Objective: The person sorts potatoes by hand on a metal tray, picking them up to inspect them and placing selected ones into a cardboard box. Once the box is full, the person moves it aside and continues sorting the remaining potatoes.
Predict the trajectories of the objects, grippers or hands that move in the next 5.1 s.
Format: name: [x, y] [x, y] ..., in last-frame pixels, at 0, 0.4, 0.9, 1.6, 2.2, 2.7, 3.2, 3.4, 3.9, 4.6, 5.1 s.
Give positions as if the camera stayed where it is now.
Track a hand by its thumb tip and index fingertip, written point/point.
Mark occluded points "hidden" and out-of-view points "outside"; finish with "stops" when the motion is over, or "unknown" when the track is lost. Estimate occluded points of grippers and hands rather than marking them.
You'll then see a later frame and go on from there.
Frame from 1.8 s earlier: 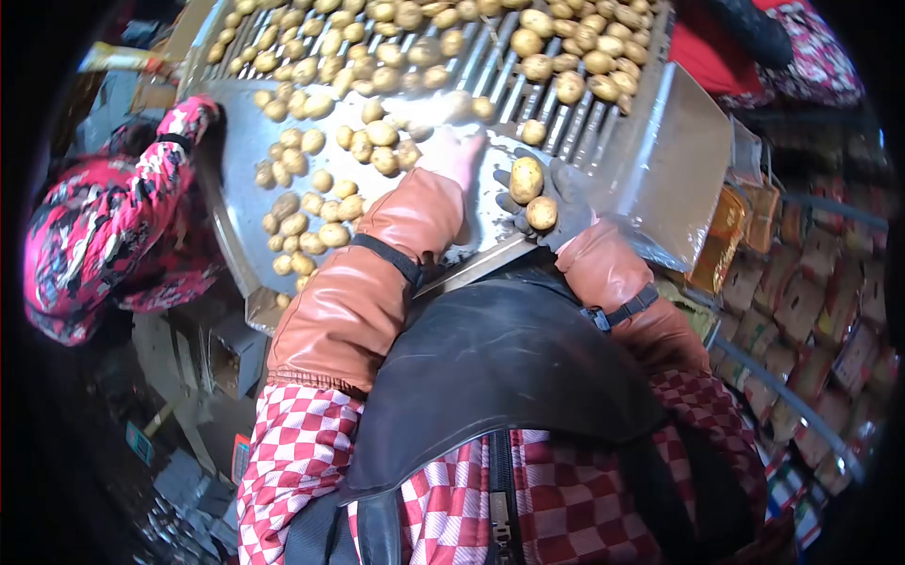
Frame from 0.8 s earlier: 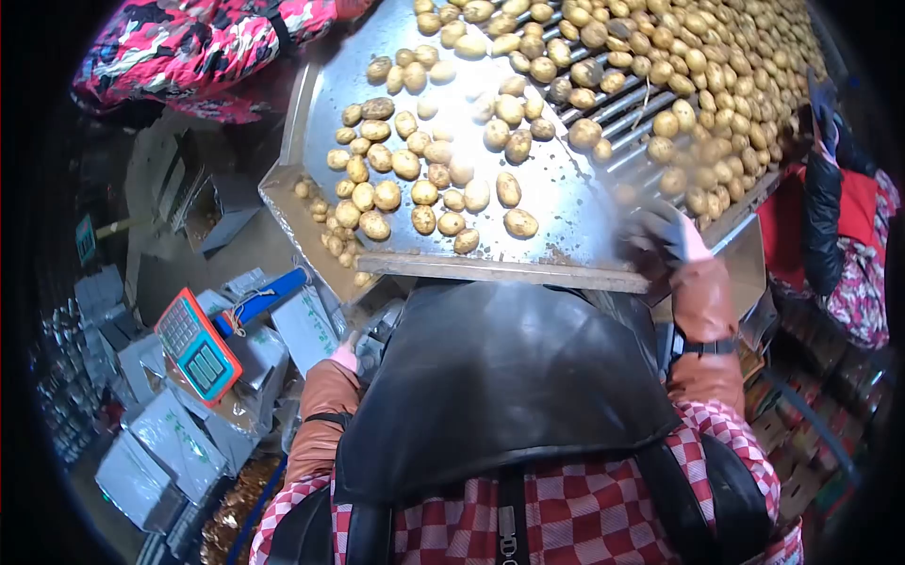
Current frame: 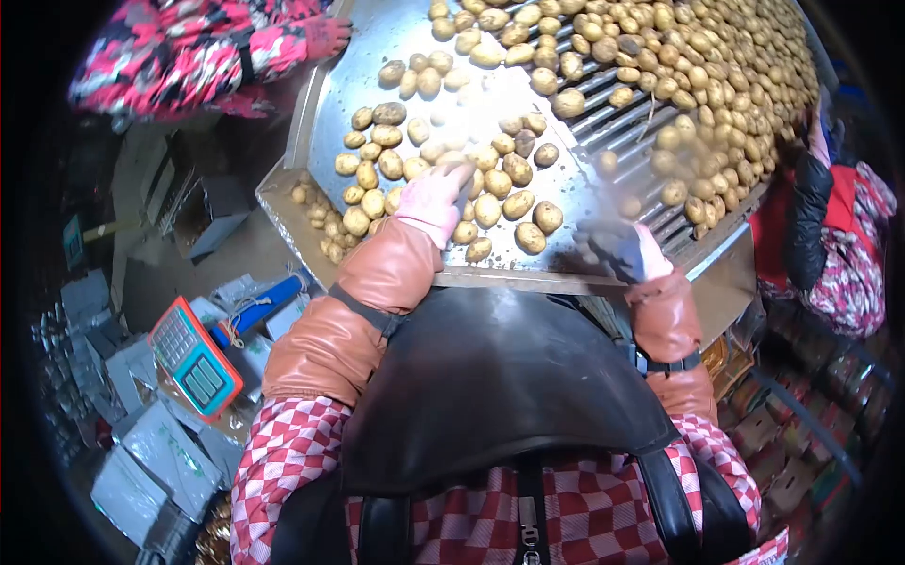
handful of round potatoes: [547, 216] [547, 216] [547, 216] [547, 216] [547, 216] [690, 308] hidden hidden hidden hidden hidden
yellow potato: hidden hidden hidden hidden hidden [629, 184] [629, 184] [629, 184] [612, 215] hidden hidden
yellow potato: hidden hidden hidden hidden hidden hidden hidden hidden hidden [660, 262] [683, 226]
left hand: [449, 197]/[477, 167] [536, 132]/[540, 119] [577, 111]/[574, 88] [359, 352]/[352, 346] [346, 263]/[324, 233] [422, 200]/[423, 177] [475, 188]/[479, 178] [466, 200]/[474, 186] [538, 213]/[530, 176] [506, 215]/[522, 174] [421, 218]/[415, 188]
right hand: [600, 238]/[585, 228] [600, 314]/[600, 294] [613, 315]/[617, 296] [594, 117]/[582, 89] [601, 228]/[597, 205] [709, 309]/[702, 291] [584, 250]/[603, 226] [619, 215]/[630, 196] [638, 214]/[620, 190] [687, 263]/[698, 247] [694, 202]/[681, 190]

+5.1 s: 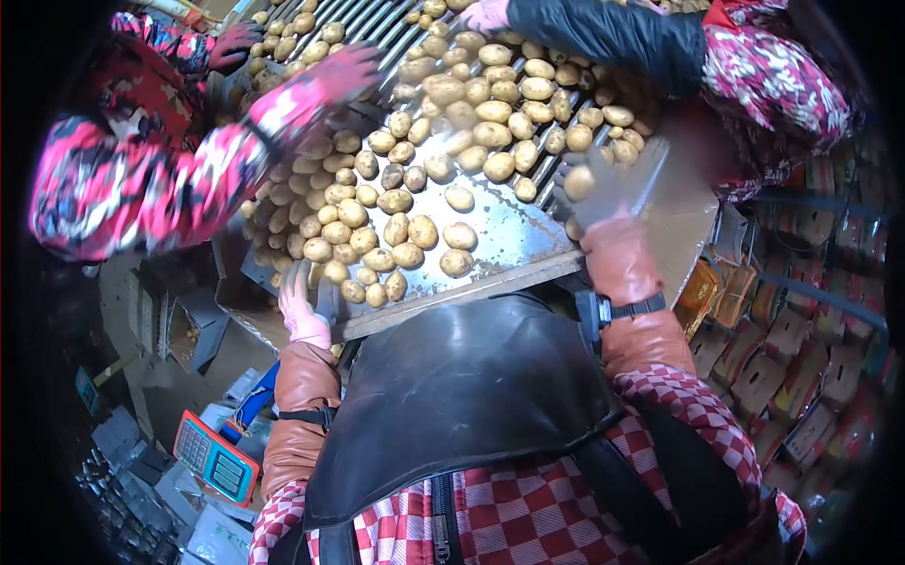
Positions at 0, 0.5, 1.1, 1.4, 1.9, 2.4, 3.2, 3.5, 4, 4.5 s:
left hand: [332, 283]/[314, 260] [336, 261]/[321, 238] [349, 240]/[337, 212] [332, 279]/[323, 262] [327, 286]/[319, 268] [362, 246]/[354, 222] [332, 278]/[321, 261] [345, 204]/[327, 178] [321, 162]/[327, 140] [336, 167]/[328, 158]
right hand: [578, 152]/[564, 145] [498, 134]/[495, 123] [566, 230]/[571, 213] [436, 260]/[436, 246] [410, 199]/[398, 177] [484, 200]/[481, 185] [440, 237]/[440, 196] [420, 243]/[405, 221] [432, 191]/[437, 154] [401, 86]/[403, 75]

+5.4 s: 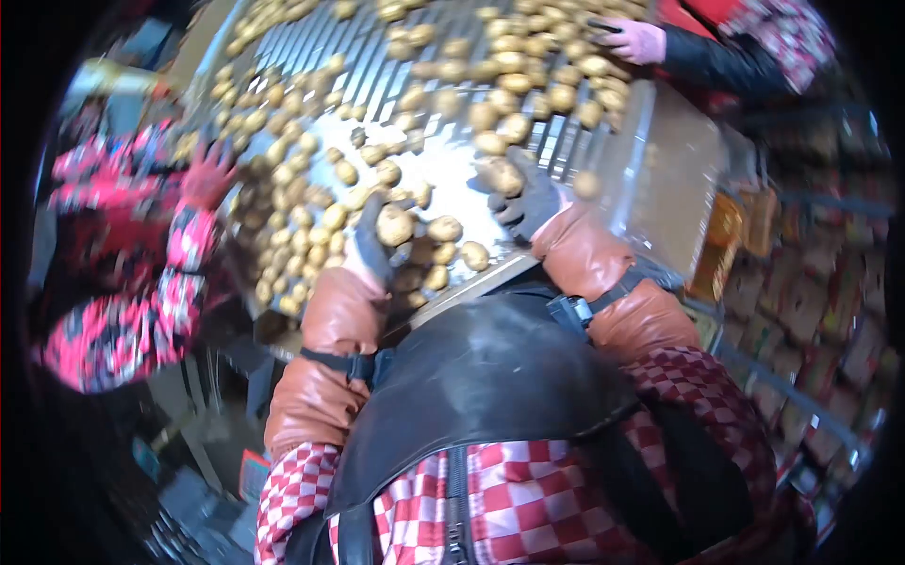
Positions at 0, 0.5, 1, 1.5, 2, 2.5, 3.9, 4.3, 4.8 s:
oval potato: [501, 175] [636, 263] hidden hidden hidden hidden hidden hidden hidden
pair of yellow potatoes: hidden hidden hidden hidden [397, 210] [485, 207] [522, 213] [676, 204] hidden
left hand: [391, 197]/[419, 198] [566, 175]/[562, 174] [348, 239]/[331, 222] [368, 323]/[356, 312] [370, 323]/[358, 307] [396, 263]/[389, 240] [399, 250]/[372, 220] [398, 275]/[372, 246] [369, 311]/[349, 283]
right hand: [520, 151]/[483, 168] [659, 260]/[638, 252] [716, 230]/[698, 217] [498, 194]/[485, 183] [399, 212]/[392, 199] [473, 211]/[466, 192] [540, 189]/[515, 188] [692, 190]/[669, 180] [447, 131]/[448, 114]

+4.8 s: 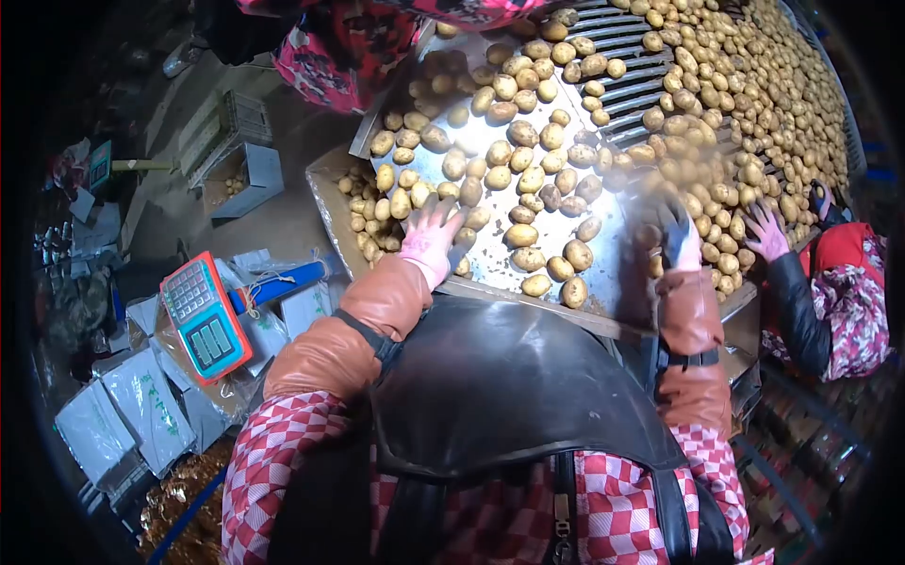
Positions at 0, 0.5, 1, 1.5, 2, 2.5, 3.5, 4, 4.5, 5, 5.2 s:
blemished potato: hidden hidden hidden [580, 183] [646, 229] [756, 402] hidden hidden hidden hidden hidden
pair of round potatoes: hidden hidden hidden hidden hidden hidden [590, 216] [622, 278] [581, 295] [686, 355] [688, 378]
left hand: [467, 247]/[477, 212] [495, 170]/[516, 140] [497, 139]/[500, 120] [555, 156]/[553, 135] [543, 219]/[549, 181] [535, 219]/[544, 180] [462, 229]/[468, 211] [463, 171]/[469, 159] [502, 245]/[500, 221] [533, 176]/[520, 156] [536, 179]/[521, 153]
right hand: [664, 203]/[664, 191] [563, 241]/[556, 215] [564, 274]/[566, 274] [606, 179]/[584, 170] [669, 225]/[649, 204] [757, 404]/[758, 388] [578, 248]/[572, 222] [634, 253]/[615, 254] [578, 272]/[561, 253] [709, 350]/[698, 331] [718, 376]/[711, 370]

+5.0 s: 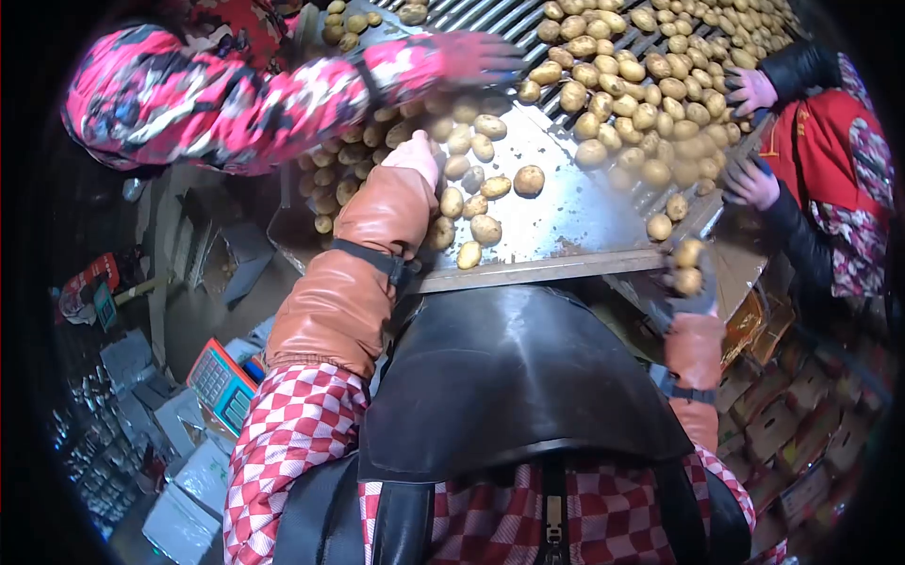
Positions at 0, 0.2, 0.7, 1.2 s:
pair of round potatoes: [687, 267] [708, 287] hidden hidden
brownish potato: [659, 226] [659, 226] [648, 252] hidden
left hand: [442, 152]/[425, 139] [443, 155]/[423, 136] [460, 155]/[452, 120] [371, 163]/[347, 145]
right hand: [710, 253]/[692, 236] [738, 275]/[731, 270] [656, 227]/[645, 220] [600, 179]/[597, 162]

